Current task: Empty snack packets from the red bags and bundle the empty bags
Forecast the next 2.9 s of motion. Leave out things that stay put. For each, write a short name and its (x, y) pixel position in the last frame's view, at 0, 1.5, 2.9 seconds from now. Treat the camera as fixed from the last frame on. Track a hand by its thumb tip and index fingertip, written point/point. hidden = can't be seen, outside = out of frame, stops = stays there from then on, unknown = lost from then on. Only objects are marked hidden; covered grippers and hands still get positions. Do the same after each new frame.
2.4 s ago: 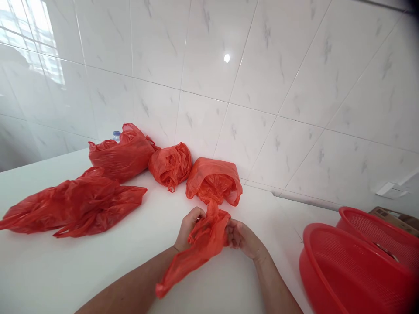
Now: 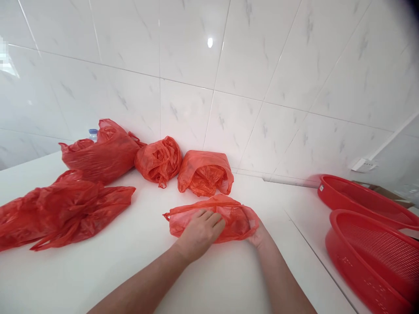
red plastic bag: (219, 219) (214, 232) (208, 228)
red plastic colander basket: (378, 262) (378, 262) outside
left hand: (214, 227)/(221, 227) (215, 241)/(214, 220) (204, 239)/(206, 213)
right hand: (240, 206)/(235, 212) (223, 239)/(227, 211) outside/(338, 291)

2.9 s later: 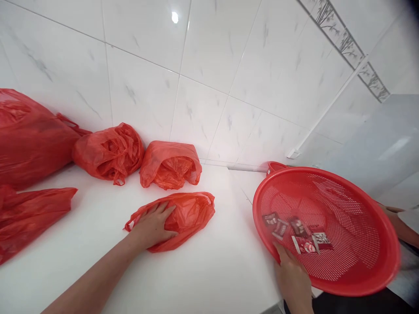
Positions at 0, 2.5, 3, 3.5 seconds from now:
red plastic colander basket: (325, 229) (288, 236) stops

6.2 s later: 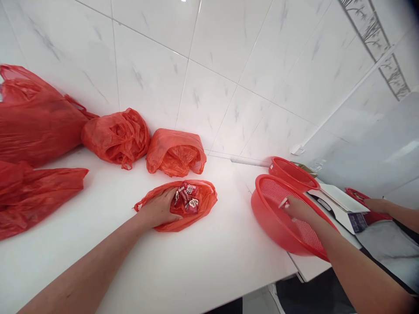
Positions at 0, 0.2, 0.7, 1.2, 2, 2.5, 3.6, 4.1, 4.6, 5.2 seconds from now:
red plastic bag: (179, 206) (181, 207) (175, 212) (180, 210) (182, 199) (183, 201) (197, 201) (193, 199) (188, 200) (195, 194)
red and white snack packet: (284, 204) (273, 178) (183, 193) (181, 195) (181, 195) (181, 195) hidden hidden hidden hidden
left hand: (179, 215)/(180, 188) (178, 216)/(181, 188) (173, 207)/(177, 187) (155, 193)/(147, 177) (143, 179)/(143, 180) unknown
right hand: (282, 206)/(287, 205) (266, 180)/(275, 178) (187, 185)/(190, 179) (213, 189)/(210, 194) (226, 183)/(226, 186) (230, 180)/(222, 179) (239, 188)/(225, 175) (233, 179)/(230, 181) (239, 184)/(227, 174) (215, 185)/(210, 181)

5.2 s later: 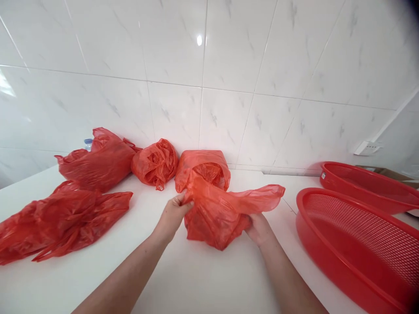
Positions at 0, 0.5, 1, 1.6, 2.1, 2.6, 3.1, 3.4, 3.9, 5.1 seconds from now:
red plastic bag: (217, 215) (211, 204) (203, 213) (220, 224) (210, 223) (209, 233) (213, 235) (211, 243) (212, 248) (214, 255)
left hand: (200, 203)/(201, 202) (182, 194)/(182, 186) (179, 201)/(179, 198) (199, 219)/(203, 205) (195, 210)/(198, 209) (199, 219)/(208, 218) (195, 211)/(199, 213) (195, 212)/(198, 221) (186, 207)/(193, 224) (202, 214)/(211, 210)
right hand: (240, 205)/(235, 199) (250, 206)/(254, 201) unknown

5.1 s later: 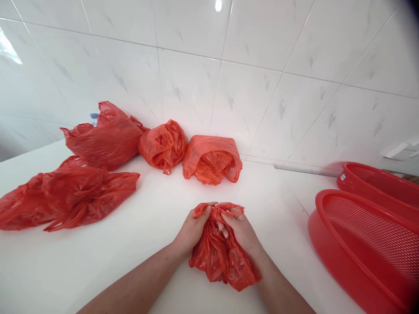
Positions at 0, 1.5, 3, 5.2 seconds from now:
red plastic bag: (221, 249) (240, 234) (74, 184) (88, 196)
left hand: (212, 206)/(220, 201) (230, 250)/(240, 258) (110, 194)/(100, 173) (181, 228)/(199, 224)
right hand: (223, 211)/(219, 216) (246, 202)/(242, 199) (224, 211)/(221, 207) unknown

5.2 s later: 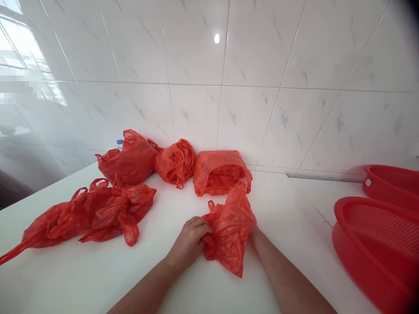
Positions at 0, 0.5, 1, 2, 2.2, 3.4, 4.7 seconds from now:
red plastic bag: (229, 229) (226, 226) (222, 204) (222, 205) (224, 205) (235, 219) (236, 226)
left hand: (196, 241)/(213, 237) (190, 232)/(207, 229) (199, 206)/(196, 194) (205, 209)/(202, 209) (213, 215)/(211, 216) (200, 220)/(206, 205) (229, 247)/(230, 250)

